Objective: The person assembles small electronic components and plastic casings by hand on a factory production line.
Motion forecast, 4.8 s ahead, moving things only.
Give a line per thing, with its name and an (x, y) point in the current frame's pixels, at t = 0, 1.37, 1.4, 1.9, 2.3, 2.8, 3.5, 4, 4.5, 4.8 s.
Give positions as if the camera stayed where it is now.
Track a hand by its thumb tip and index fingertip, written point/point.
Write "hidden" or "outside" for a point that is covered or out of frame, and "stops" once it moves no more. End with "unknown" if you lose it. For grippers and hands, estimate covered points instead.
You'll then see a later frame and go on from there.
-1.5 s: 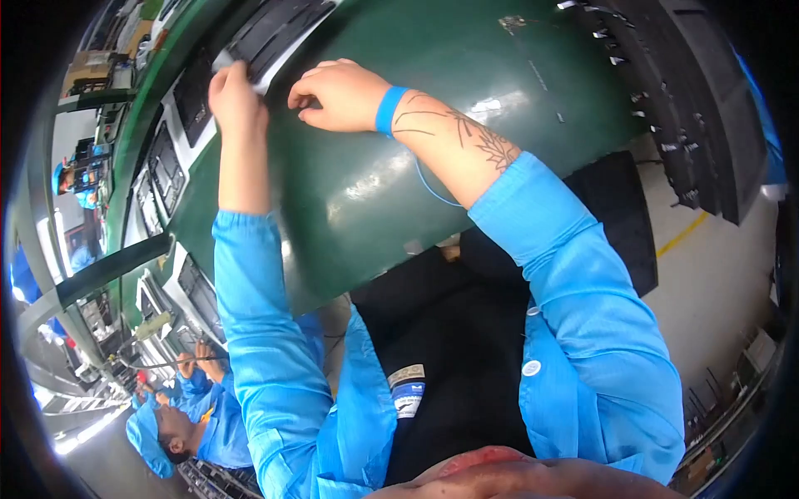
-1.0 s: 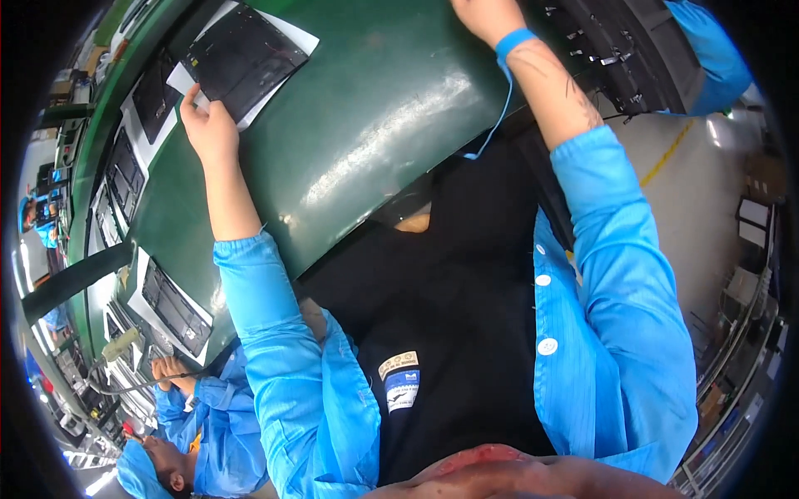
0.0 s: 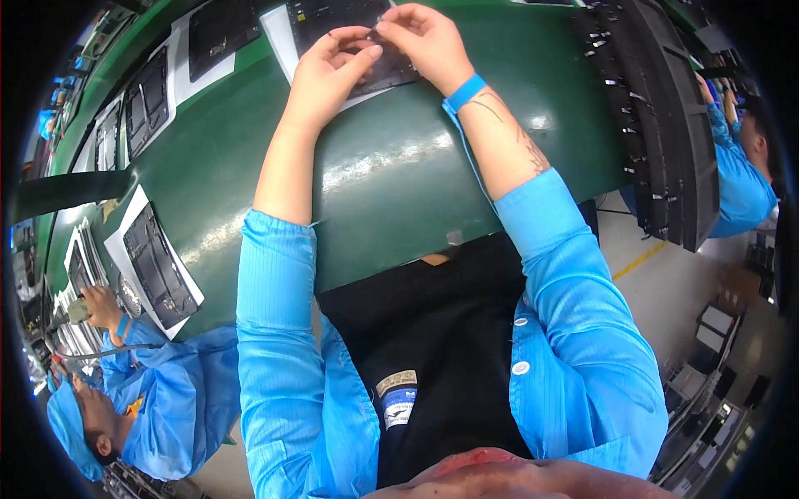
small circuit board with cable: (376, 30) (376, 49) (376, 49) (379, 53) (381, 53) stops
left hand: (374, 50)/(367, 36) (370, 50)/(372, 50) (371, 51)/(372, 50) (376, 52)/(377, 54) (377, 53)/(378, 53) (377, 57)/(377, 55) (379, 61)/(379, 61) (375, 61)/(379, 64) (377, 59)/(381, 65) (381, 59)/(385, 64)
right hand: (383, 21)/(382, 20) (391, 53)/(384, 52) (390, 53)/(384, 52) (392, 54)/(390, 54) (395, 59)/(393, 58) stops

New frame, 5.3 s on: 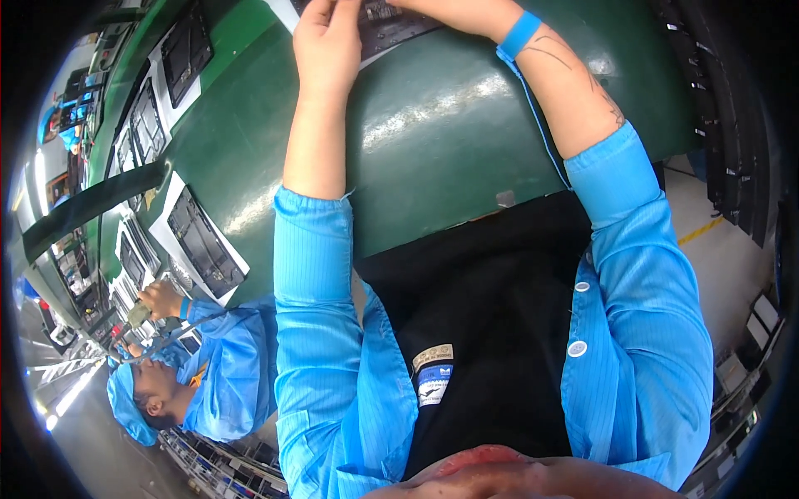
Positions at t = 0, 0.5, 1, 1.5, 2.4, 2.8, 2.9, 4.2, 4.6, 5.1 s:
black tablet casing: (372, 17) (372, 17) (357, 24) (348, 22) outside outside outside (236, 3) stops
white protective sheet: (285, 15) (285, 15) (285, 15) (353, 52) (292, 25) (288, 20) outside (235, 13) stops
small circuit board with cable: (377, 9) (380, 40) (389, 36) (373, 30) outside (291, 7) (293, 3) hidden hidden hidden
left hand: outside outside (318, 20)/(310, 35) (309, 23)/(315, 13) (263, 20)/(267, 24) (260, 37)/(245, 30) (258, 30)/(247, 22) (300, 47)/(301, 42) (305, 44)/(304, 37) (305, 41)/(307, 36)
right hand: outside (394, 28)/(401, 16) (394, 21)/outside (379, 16)/outside (389, 1)/outside stops

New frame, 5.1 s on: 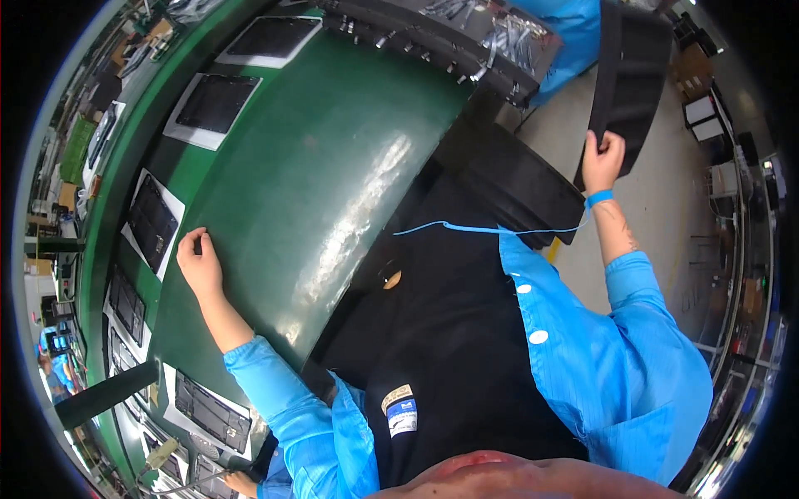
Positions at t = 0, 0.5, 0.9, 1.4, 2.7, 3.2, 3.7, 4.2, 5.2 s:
black plastic tray: (628, 87) (526, 186) (518, 200) stops
bundle of black flex cables: (509, 40) (509, 40) (509, 40) (509, 40) (521, 56) (528, 18) (510, 38) (512, 36) (500, 35)
right hand: (591, 132)/(602, 139) (541, 225)/(542, 214) (576, 84)/(579, 75) (525, 54)/(490, 28) (519, 59)/(509, 52) (518, 19)/(520, 19) (521, 36)/(499, 28) (529, 38)/(505, 35) (525, 36)/(510, 34)

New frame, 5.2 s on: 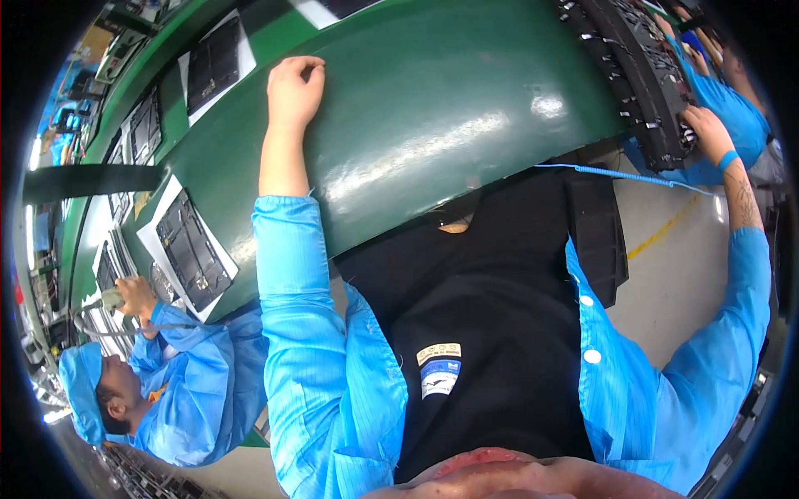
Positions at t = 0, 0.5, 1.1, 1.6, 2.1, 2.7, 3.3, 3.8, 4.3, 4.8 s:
bundle of black flex cables: (680, 112) (683, 106) (690, 75) (670, 61) (666, 66) (691, 75) (719, 87) (578, 25) (547, 45) (551, 45)
right hand: (697, 129)/(689, 119) (696, 125)/(684, 102) (697, 74)/(694, 64) (681, 80)/(669, 51) (682, 80)/(675, 67) (699, 64)/(695, 64) unknown

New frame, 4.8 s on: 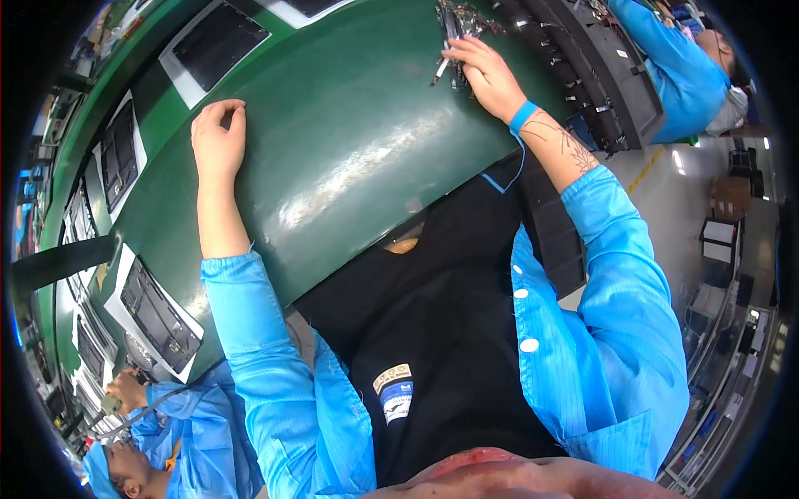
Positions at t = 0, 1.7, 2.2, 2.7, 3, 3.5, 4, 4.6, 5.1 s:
black tablet casing: (220, 45) (200, 61) (199, 59) (268, 96) (274, 101) stops
white protective sheet: (211, 55) (192, 72) (195, 67) (257, 97) (222, 138) stops
small circuit board with cable: hidden (283, 47) (291, 35) (274, 65) (278, 79) (251, 92) (274, 91) (281, 91) (287, 91)
left hand: (238, 109)/(239, 105) (187, 91)/(171, 111) (177, 90)/(181, 92) (234, 149)/(221, 149) (233, 128)/(217, 121) (267, 94)/(261, 96) (277, 99)/(281, 90) (280, 99)/(280, 93) unknown
right hand: (467, 68)/(449, 58) (290, 52)/(288, 50) (298, 47)/(297, 45) (294, 63)/(287, 60) (301, 67)/(291, 66) (317, 24)/(316, 13) (309, 92)/(317, 86) (299, 90)/(300, 92) (299, 94)/(300, 95)

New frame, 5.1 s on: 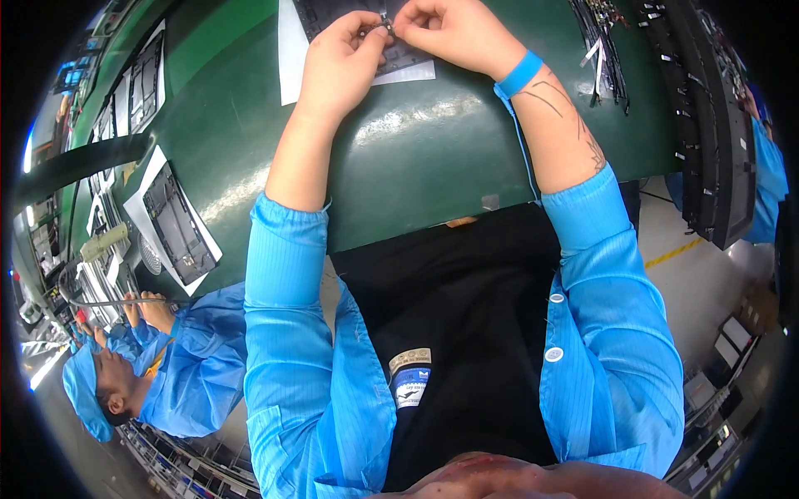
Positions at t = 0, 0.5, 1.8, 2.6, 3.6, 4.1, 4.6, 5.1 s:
small circuit board with cable: (386, 22) (385, 22) (387, 21) (394, 31) (400, 36) (397, 38) (397, 41) (378, 43)

